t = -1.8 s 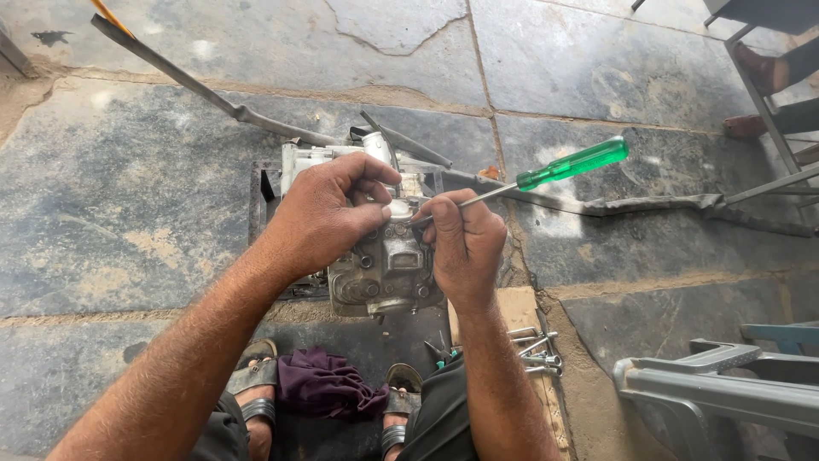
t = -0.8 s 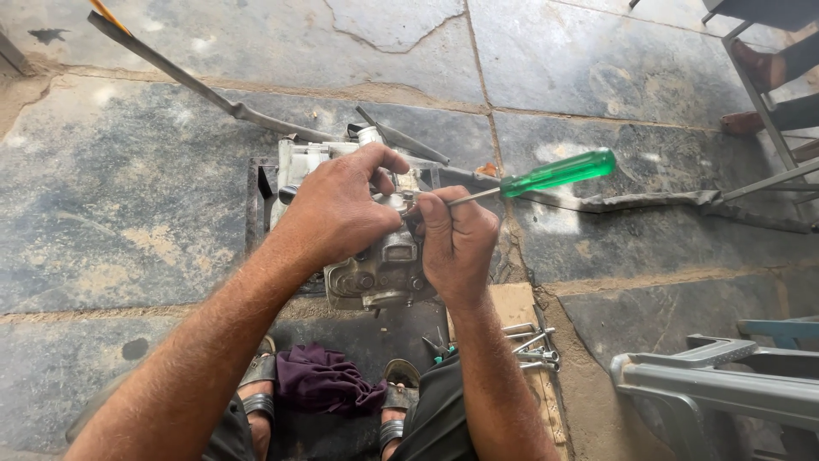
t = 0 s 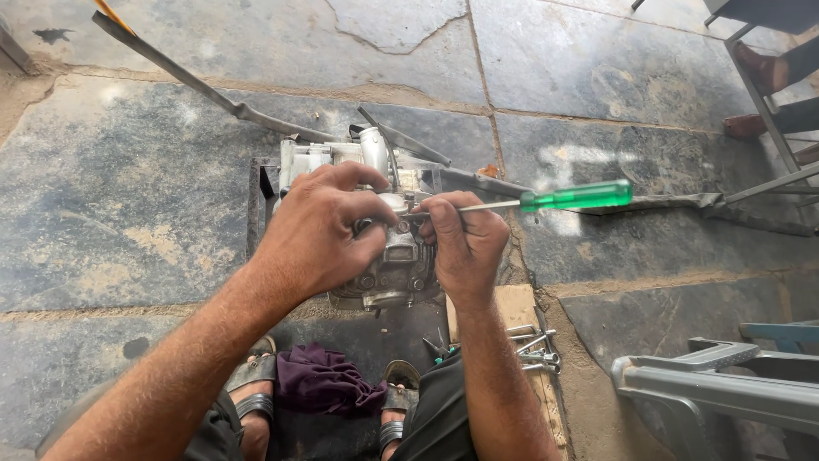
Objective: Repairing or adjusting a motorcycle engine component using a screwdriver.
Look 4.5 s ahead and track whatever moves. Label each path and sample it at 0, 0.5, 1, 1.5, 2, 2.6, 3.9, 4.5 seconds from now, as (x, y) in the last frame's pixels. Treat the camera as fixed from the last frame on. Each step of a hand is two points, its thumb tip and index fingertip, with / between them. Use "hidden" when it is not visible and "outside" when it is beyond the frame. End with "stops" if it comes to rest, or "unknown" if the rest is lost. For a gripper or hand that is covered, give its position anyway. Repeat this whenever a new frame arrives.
green-handled screwdriver: (525, 204) (533, 237) (514, 245) (512, 256) (502, 264) (500, 264) (503, 241) (503, 240)
left hand: (378, 231)/(386, 229) (387, 221)/(397, 207) (380, 217)/(381, 173) stops
right hand: (439, 203)/(428, 206) (474, 208)/(452, 207) (427, 218)/(417, 215) (422, 219)/(418, 216) (413, 225)/(414, 220) (414, 225)/(414, 220) (418, 216)/(413, 220) (418, 216)/(414, 222)

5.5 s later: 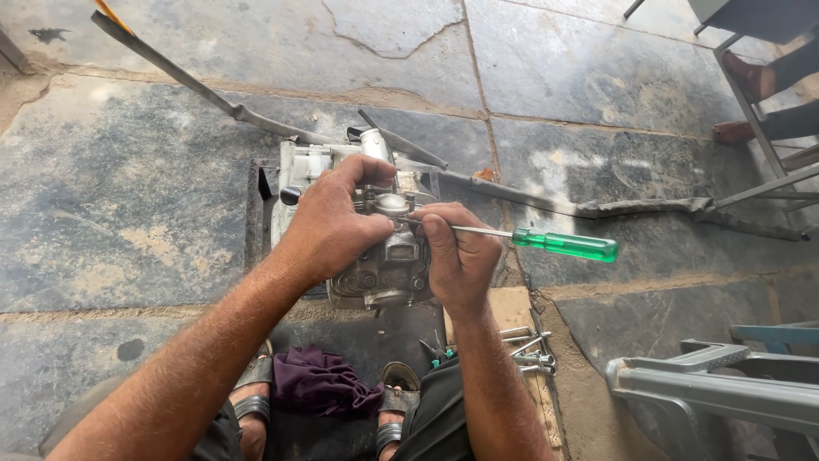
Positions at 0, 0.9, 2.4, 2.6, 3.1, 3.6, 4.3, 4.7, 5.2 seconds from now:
green-handled screwdriver: (513, 236) (526, 230) (500, 191) (498, 183) (501, 188) (489, 187) (484, 190) (561, 218) (613, 228)
left hand: (382, 225)/(385, 174) (382, 226)/(386, 172) (377, 223)/(385, 169) (378, 224)/(384, 171) (380, 224)/(386, 173) (380, 224)/(391, 173) (383, 226)/(393, 181) (388, 226)/(404, 225) (387, 201)/(402, 199)
right hand: (429, 215)/(418, 214) (429, 219)/(418, 219) (422, 199)/(412, 208) (420, 197)/(413, 210) (425, 201)/(413, 214) (417, 201)/(411, 214) (411, 213)/(403, 222) (496, 203)/(468, 208) (574, 217)/(536, 219)

